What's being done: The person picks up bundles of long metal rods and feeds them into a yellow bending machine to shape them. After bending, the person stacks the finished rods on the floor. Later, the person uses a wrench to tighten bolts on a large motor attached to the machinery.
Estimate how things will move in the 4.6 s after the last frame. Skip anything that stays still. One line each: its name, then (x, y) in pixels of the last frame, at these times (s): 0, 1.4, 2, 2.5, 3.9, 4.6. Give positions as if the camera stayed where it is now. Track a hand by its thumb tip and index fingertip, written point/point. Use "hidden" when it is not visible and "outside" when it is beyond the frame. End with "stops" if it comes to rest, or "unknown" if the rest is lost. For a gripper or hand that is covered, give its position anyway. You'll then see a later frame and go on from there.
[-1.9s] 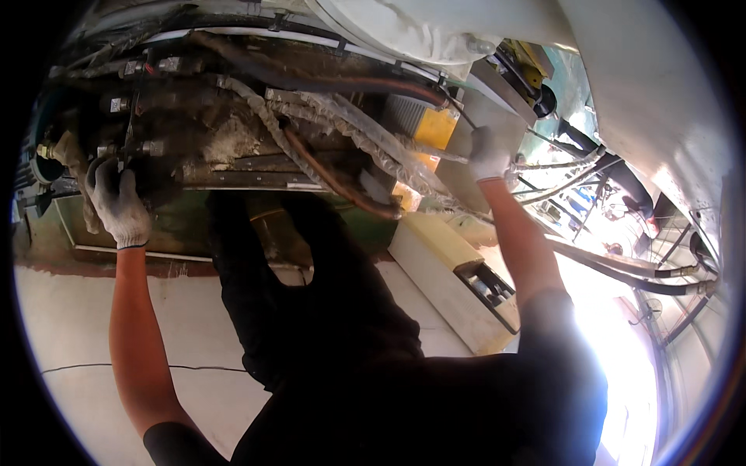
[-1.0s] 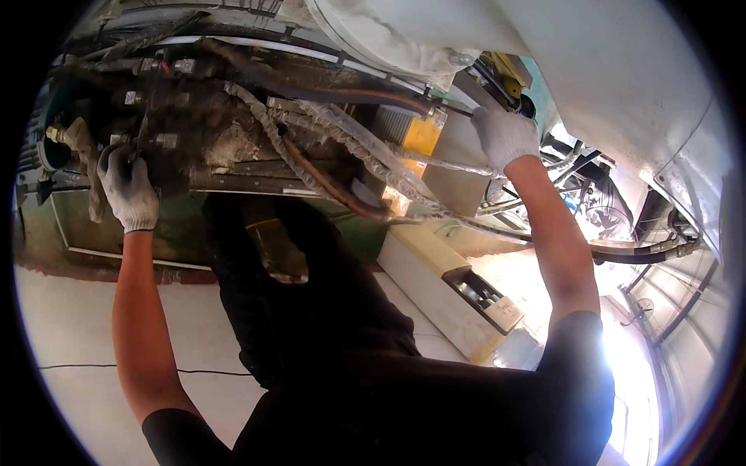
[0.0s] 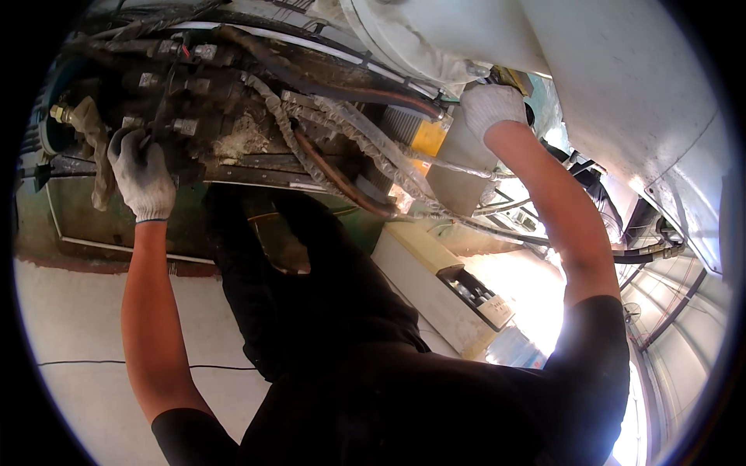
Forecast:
black metal wrench: (455, 103) (455, 102) (445, 104) (447, 105) (445, 130) (462, 105)
right hand: (476, 108)/(477, 108) (479, 103)/(479, 103) (464, 103)/(466, 104) (466, 106)/(467, 106) (455, 143)/(455, 144) (486, 108)/(484, 109)

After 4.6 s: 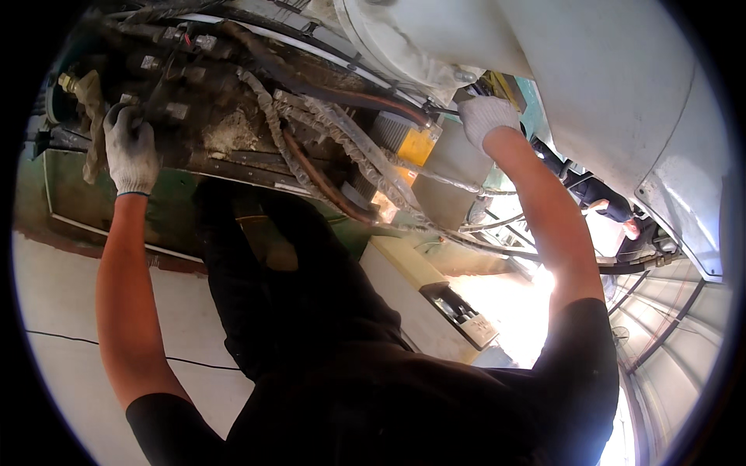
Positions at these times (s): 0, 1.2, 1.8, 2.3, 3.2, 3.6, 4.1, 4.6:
black metal wrench: (449, 112) (425, 106) (427, 108) (428, 108) (446, 116) (302, 53) outside outside
left hand: (137, 123)/(138, 108) (139, 123)/(140, 107) (141, 121)/(139, 106) (143, 120)/(143, 106) (150, 131)/(140, 127) (47, 146)/(45, 145) unknown
right hand: (473, 115)/(471, 117) (450, 106)/(447, 100) (440, 99)/(438, 95) (445, 116)/(448, 112) (450, 123)/(457, 123) (337, 79)/(343, 82) outside unknown

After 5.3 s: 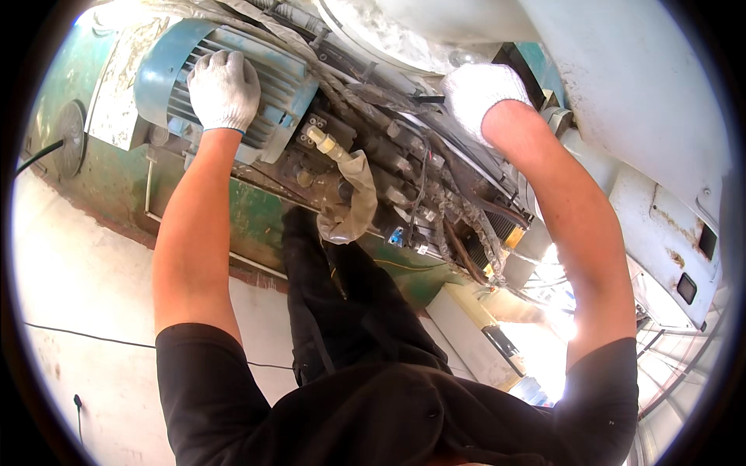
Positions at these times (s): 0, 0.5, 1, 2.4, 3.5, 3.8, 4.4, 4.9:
black metal wrench: (435, 100) (428, 132) (464, 132) (439, 129) (435, 96) (423, 88) (412, 90) (426, 99)
right hand: (461, 90)/(460, 90) (436, 152)/(444, 153) (493, 149)/(498, 151) (455, 151)/(460, 153) (464, 91)/(468, 88) (456, 74)/(456, 71) (433, 66)/(435, 62) (454, 103)/(462, 102)

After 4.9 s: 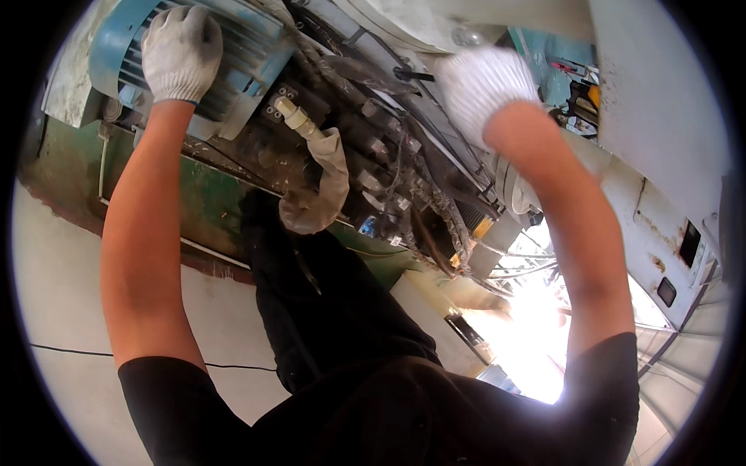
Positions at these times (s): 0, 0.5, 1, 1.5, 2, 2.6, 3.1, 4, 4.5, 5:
black metal wrench: (422, 77) (422, 113) (443, 153) outside outside (296, 11) outside outside outside (313, 12)
left hand: (206, 19)/(199, 16) (203, 20)/(196, 23) (210, 23)/(203, 21) (224, 30)/(216, 23) stops
right hand: (455, 85)/(461, 85) (439, 137)/(440, 138) (457, 180)/(462, 172) outside outside (301, 43)/(316, 44) outside/(360, 6) outside (315, 29)/(326, 36) (338, 34)/(354, 38)

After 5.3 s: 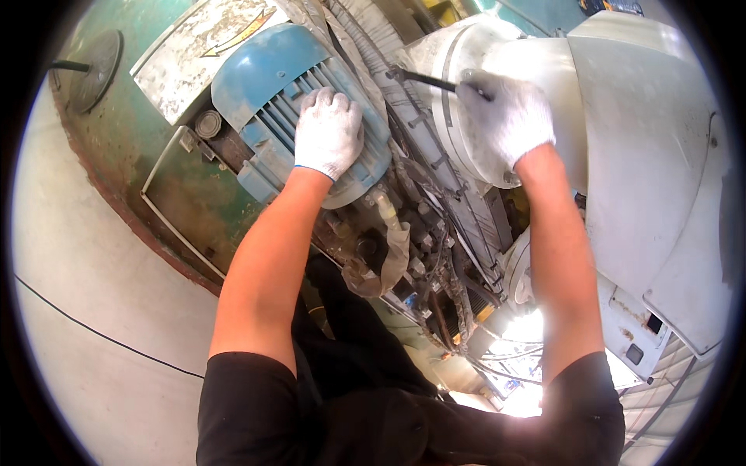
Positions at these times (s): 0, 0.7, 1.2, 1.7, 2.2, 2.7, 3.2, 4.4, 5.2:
black metal wrench: (435, 82) (421, 75) (421, 79) (418, 85) (401, 119) (404, 130) (433, 92) (417, 104) (431, 118)
right hand: (466, 90)/(469, 91) (447, 77)/(453, 78) (451, 85)/(456, 87) (454, 110)/(453, 113) (395, 148)/(408, 155) (406, 163)/(409, 164) (462, 109)/(457, 105) (434, 128)/(443, 134) (451, 145)/(452, 136)

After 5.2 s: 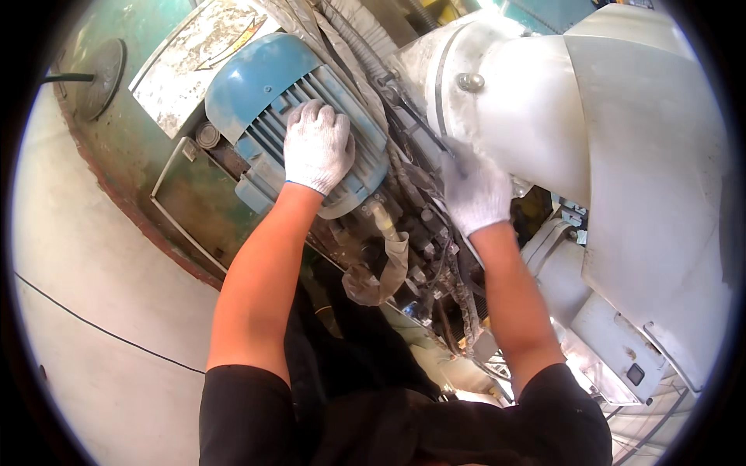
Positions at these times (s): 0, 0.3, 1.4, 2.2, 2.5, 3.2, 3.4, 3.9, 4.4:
black metal wrench: (424, 126) (423, 103) (402, 123) (422, 128) (419, 103) (404, 121) (391, 127) (417, 148) (416, 106)
right hand: (445, 155)/(447, 145) (449, 122)/(451, 119) (411, 153)/(419, 161) (445, 153)/(453, 163) (446, 121)/(456, 131) (415, 148)/(420, 159) (389, 149)/(392, 154) (434, 171)/(437, 160) (442, 129)/(445, 121)

